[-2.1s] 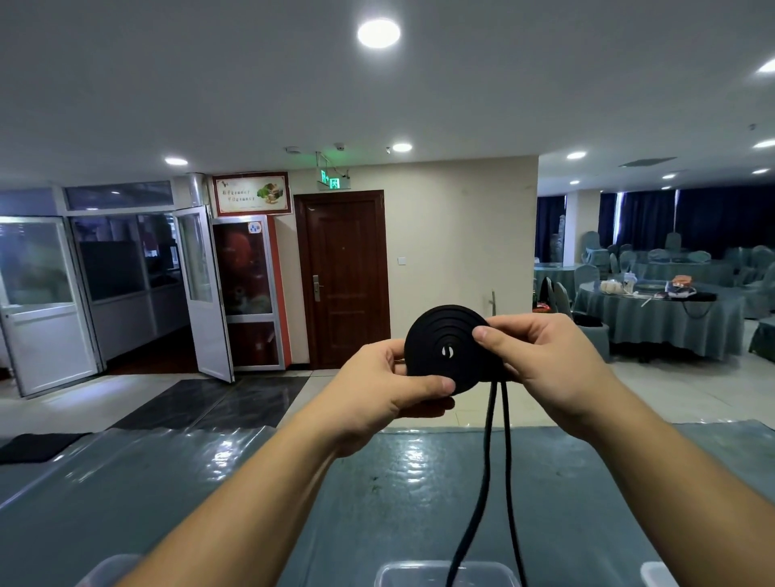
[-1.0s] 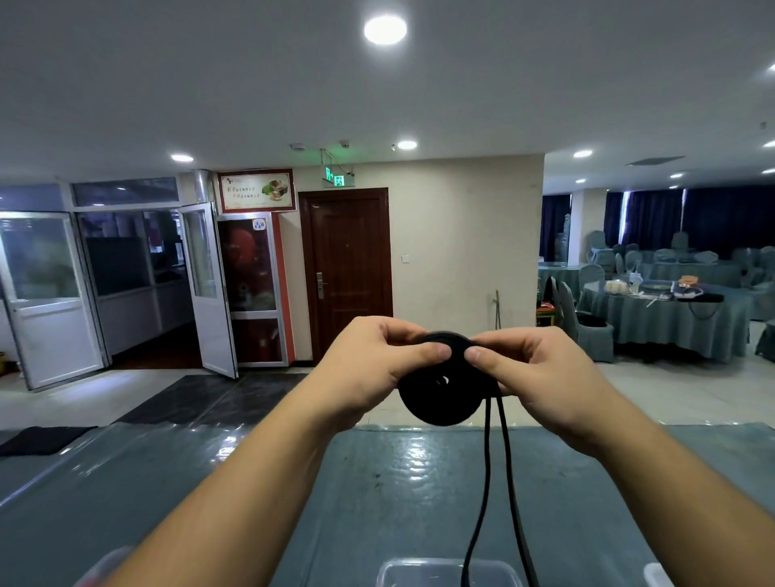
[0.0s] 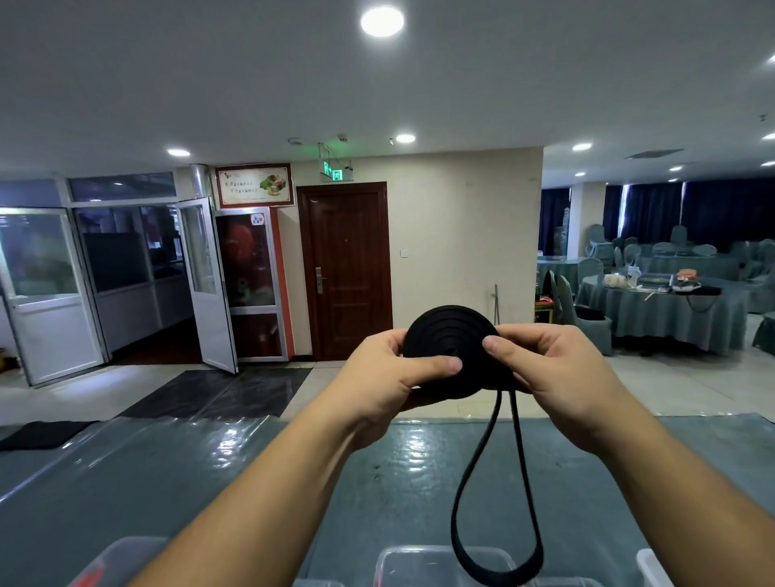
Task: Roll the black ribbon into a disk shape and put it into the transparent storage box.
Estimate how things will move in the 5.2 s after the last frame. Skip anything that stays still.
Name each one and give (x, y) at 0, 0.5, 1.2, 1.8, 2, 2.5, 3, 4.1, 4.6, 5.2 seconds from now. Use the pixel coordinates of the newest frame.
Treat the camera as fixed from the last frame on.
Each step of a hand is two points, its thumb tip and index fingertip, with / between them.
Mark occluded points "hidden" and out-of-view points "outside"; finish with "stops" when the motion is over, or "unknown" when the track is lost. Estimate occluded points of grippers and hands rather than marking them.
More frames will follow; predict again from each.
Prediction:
black ribbon: (451, 352) (456, 350) (450, 343) (456, 356) (462, 361) (453, 340) (450, 330) (479, 351) (477, 405) (473, 403)
left hand: (460, 370)/(454, 347) (461, 362)/(458, 341) (455, 347)/(448, 324) (460, 359)/(459, 344) (465, 366)/(459, 343) (449, 348)/(450, 337) (444, 343)/(445, 330) (478, 371)/(475, 356) (463, 347)/(476, 361) (465, 361)/(468, 371)
right hand: (487, 340)/(468, 337) (494, 335)/(473, 332) (491, 334)/(471, 339) (496, 346)/(475, 343) (500, 346)/(480, 343) (494, 326)/(471, 329) (497, 327)/(473, 326) (525, 340)/(496, 344) (507, 370)/(480, 374) (508, 357)/(492, 350)

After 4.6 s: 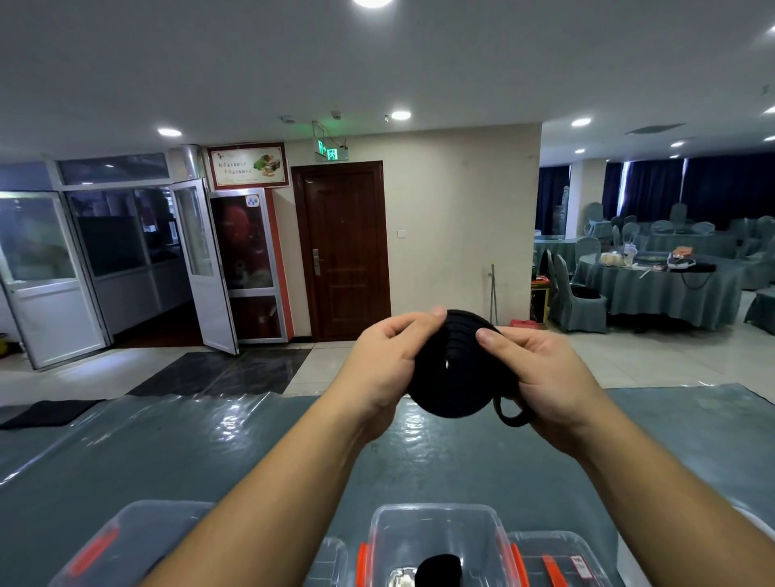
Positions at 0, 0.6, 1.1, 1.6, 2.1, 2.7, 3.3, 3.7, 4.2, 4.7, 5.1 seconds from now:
black ribbon: (454, 364) (449, 363) (450, 358) (448, 340) (454, 379) (464, 511) (450, 561) outside outside stops
left hand: (442, 312)/(454, 325) (444, 325)/(447, 334) (444, 336)/(445, 335) (435, 327)/(441, 325) (446, 369)/(448, 364) (449, 480)/(453, 487) (429, 504)/(433, 514) (421, 558)/(428, 547) (426, 575)/(423, 567) (423, 571)/(420, 562) (420, 568)/(424, 565)
right hand: (482, 332)/(458, 337) (482, 320)/(468, 315) (488, 334)/(470, 333) (497, 337)/(488, 319) (495, 384)/(499, 366) (499, 489)/(496, 471) (466, 523)/(461, 510) (462, 540)/(461, 534) (460, 561)/(461, 560) stops

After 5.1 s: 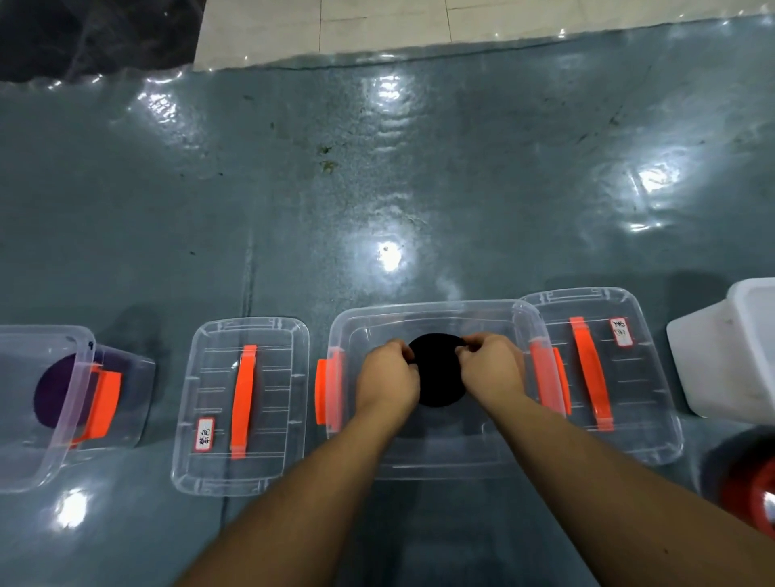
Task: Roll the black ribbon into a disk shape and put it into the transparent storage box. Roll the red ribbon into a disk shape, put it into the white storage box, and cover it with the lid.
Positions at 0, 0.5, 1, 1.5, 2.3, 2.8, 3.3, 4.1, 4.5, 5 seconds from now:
red ribbon: (751, 489) (751, 489) (751, 489) (751, 489) outside (754, 485) (719, 466) outside outside outside
left hand: (408, 364)/(412, 357) (414, 390)/(420, 363) (478, 426)/(482, 400) outside/(766, 570) outside outside outside outside unknown
right hand: (462, 348)/(461, 343) (471, 375)/(472, 346) (550, 424)/(539, 380) outside outside outside outside outside unknown

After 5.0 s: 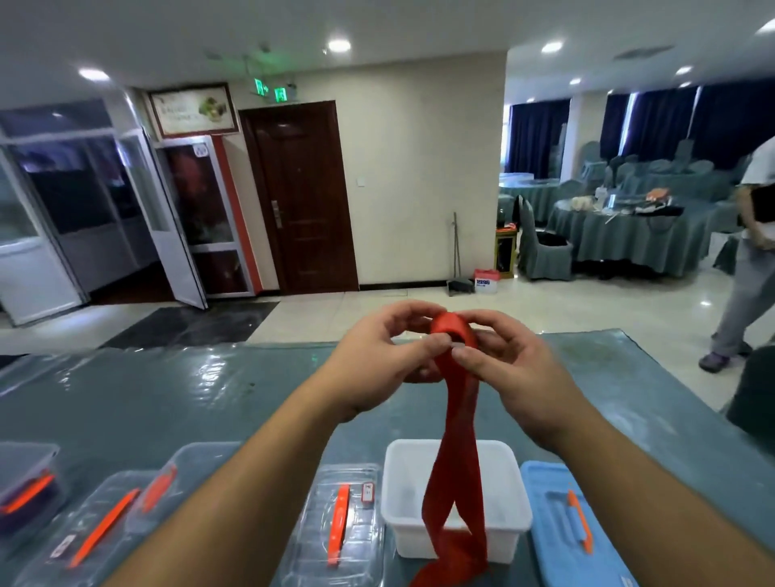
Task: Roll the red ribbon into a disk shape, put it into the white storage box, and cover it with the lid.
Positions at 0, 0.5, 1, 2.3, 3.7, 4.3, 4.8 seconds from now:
red ribbon: (458, 381) (467, 312) (448, 277) (447, 266) (448, 280) (445, 289) (444, 291)
left hand: (446, 338)/(446, 312) (437, 282)/(451, 247) (436, 263)/(454, 247) (423, 261)/(441, 234) (435, 268)/(433, 240) (435, 278)/(438, 270) (437, 285)/(440, 275)
right hand: (460, 349)/(453, 318) (462, 267)/(437, 291) (442, 267)/(421, 272) (460, 245)/(426, 254) (457, 275)/(449, 254) (445, 296)/(447, 258) (453, 299)/(452, 266)

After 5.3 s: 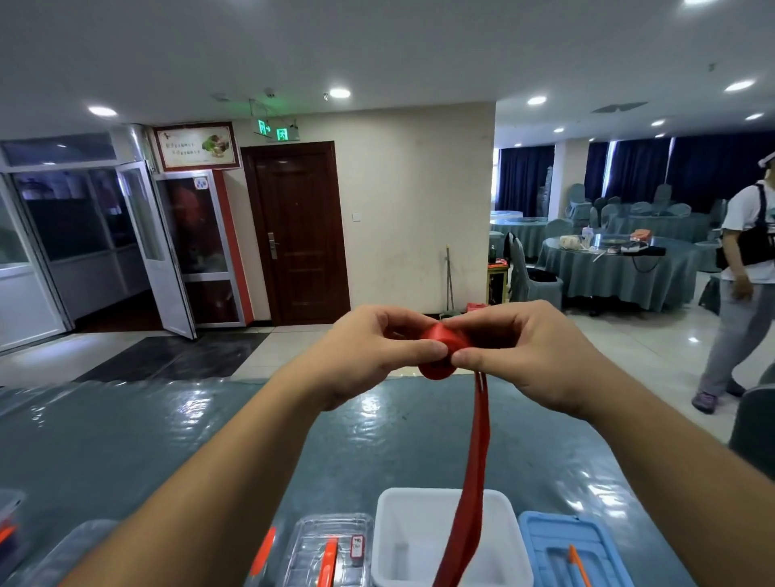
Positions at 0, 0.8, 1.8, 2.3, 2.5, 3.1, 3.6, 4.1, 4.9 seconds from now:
red ribbon: (443, 350) (443, 311) (440, 324) (437, 309) (438, 296) (433, 303) (438, 308) (437, 310) (446, 307)
left hand: (440, 347)/(441, 330) (430, 306)/(433, 296) (437, 313)/(438, 300) (434, 295)/(439, 289) (426, 282)/(437, 281) (432, 284)/(438, 281) (438, 294)/(441, 284) (439, 291)/(441, 280) (441, 297)/(442, 287)
right hand: (454, 360)/(443, 324) (454, 318)/(448, 283) (451, 320)/(444, 289) (454, 313)/(449, 276) (459, 305)/(457, 268) (458, 303)/(445, 269) (456, 305)/(448, 270) (459, 308)/(450, 275) (464, 311)/(456, 274)

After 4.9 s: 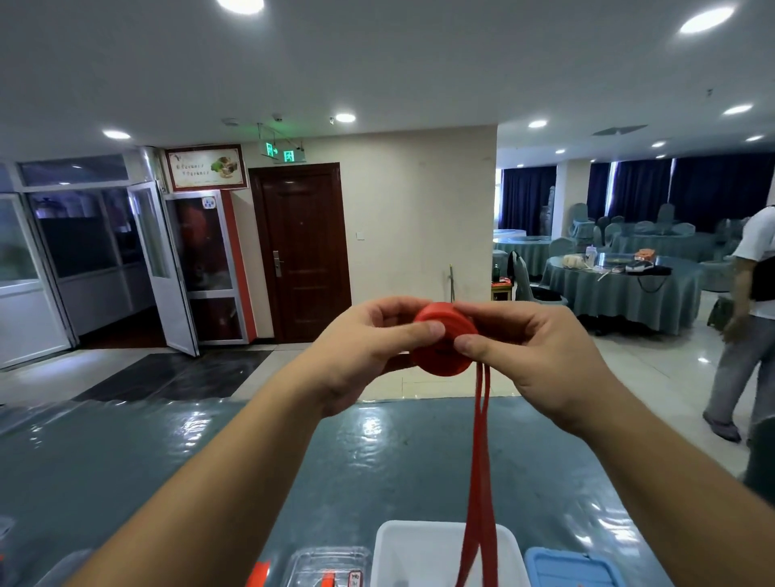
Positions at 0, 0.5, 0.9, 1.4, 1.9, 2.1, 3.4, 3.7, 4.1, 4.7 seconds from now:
red ribbon: (443, 340) (442, 348) (446, 348) (447, 349) (451, 342) (453, 335) (448, 329) (450, 310) (452, 309) (444, 338)
left hand: (438, 330)/(440, 318) (440, 350)/(439, 325) (446, 345)/(444, 326) (451, 339)/(448, 325) (455, 330)/(453, 317) (455, 322)/(452, 312) (444, 322)/(445, 313) (441, 308)/(444, 299) (450, 306)/(449, 291) (448, 328)/(446, 306)
right hand: (461, 345)/(453, 307) (461, 352)/(450, 310) (470, 347)/(458, 307) (480, 350)/(465, 306) (481, 342)/(468, 299) (481, 339)/(472, 296) (480, 331)/(470, 290) (484, 314)/(481, 277) (485, 312)/(482, 267) (480, 334)/(467, 298)

